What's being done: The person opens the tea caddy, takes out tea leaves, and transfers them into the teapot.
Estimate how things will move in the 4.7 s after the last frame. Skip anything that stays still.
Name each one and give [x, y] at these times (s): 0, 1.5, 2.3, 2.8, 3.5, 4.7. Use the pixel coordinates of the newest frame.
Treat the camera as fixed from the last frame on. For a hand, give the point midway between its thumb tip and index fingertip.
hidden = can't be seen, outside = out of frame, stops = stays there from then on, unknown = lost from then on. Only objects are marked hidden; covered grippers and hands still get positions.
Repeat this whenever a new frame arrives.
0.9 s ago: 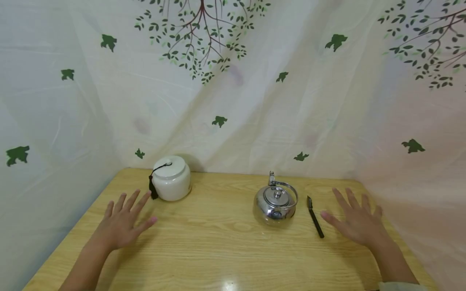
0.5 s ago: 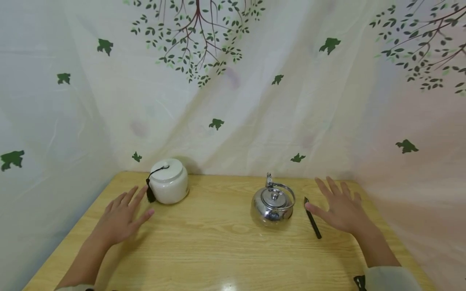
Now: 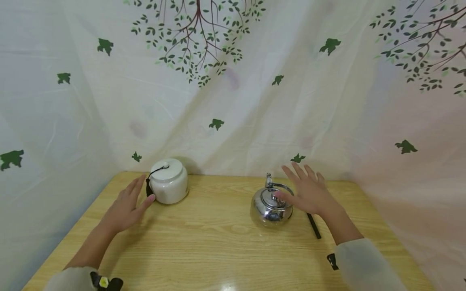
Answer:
left hand: [149, 185] [157, 174] [156, 175] [156, 176] [157, 178] [163, 184]
right hand: [281, 178] [203, 181] [182, 182] [181, 181] [181, 183] [186, 186]

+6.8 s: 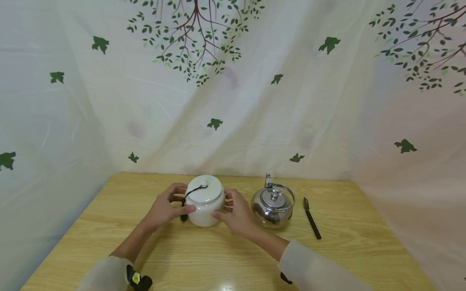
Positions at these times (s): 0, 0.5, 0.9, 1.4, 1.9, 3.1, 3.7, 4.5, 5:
white ceramic tea caddy: [205, 206] [212, 209] stops
white caddy lid with black tassel: [204, 188] [211, 191] stops
left hand: [192, 197] [199, 199] [202, 201] [202, 201] [202, 201] [201, 199] [204, 184] [220, 188] [219, 190]
right hand: [217, 201] [225, 205] [228, 207] stops

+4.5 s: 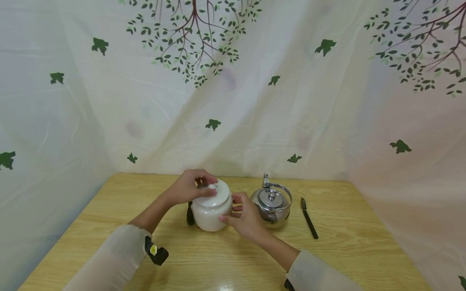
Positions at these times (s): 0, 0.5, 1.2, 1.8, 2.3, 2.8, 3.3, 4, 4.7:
white caddy lid with black tassel: [212, 192] [212, 192] [212, 192] [211, 185] [200, 178] [182, 180] [168, 192] [161, 199] [173, 198]
left hand: [218, 188] [217, 189] [217, 190] [215, 182] [204, 175] [187, 177] [173, 189] [165, 196] [178, 194]

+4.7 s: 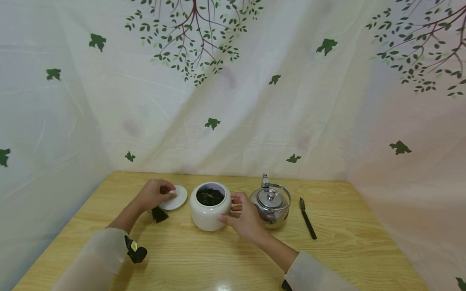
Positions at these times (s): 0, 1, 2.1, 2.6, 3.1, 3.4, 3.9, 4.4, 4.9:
white caddy lid with black tassel: [172, 197] [165, 203] stops
left hand: [176, 193] [170, 199] [175, 191] [190, 181] [212, 178] [226, 182] [247, 190] [257, 200] [258, 197]
right hand: [225, 206] [225, 206] [227, 204] [236, 192] [263, 177] [275, 176] [280, 183] [277, 188] [271, 192]

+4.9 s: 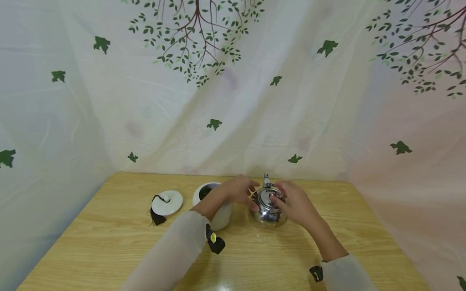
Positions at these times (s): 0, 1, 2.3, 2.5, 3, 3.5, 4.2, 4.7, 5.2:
steel teapot lid: [271, 198] [271, 197] [278, 189] [285, 186] [309, 188] [324, 202] stops
right hand: [272, 192] [270, 195] [278, 186] [286, 183] [309, 186] [324, 200] stops

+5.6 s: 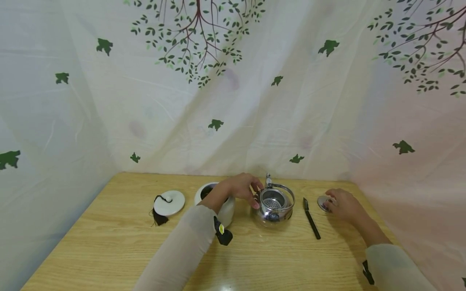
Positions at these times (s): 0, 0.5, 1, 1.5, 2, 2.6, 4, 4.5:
left hand: [262, 198] [262, 198] [254, 187] [234, 178] [217, 179] [210, 190] [210, 195] [210, 195]
right hand: [325, 199] [319, 202] [312, 205] [308, 209] [307, 213] [309, 219] [312, 223] [315, 224]

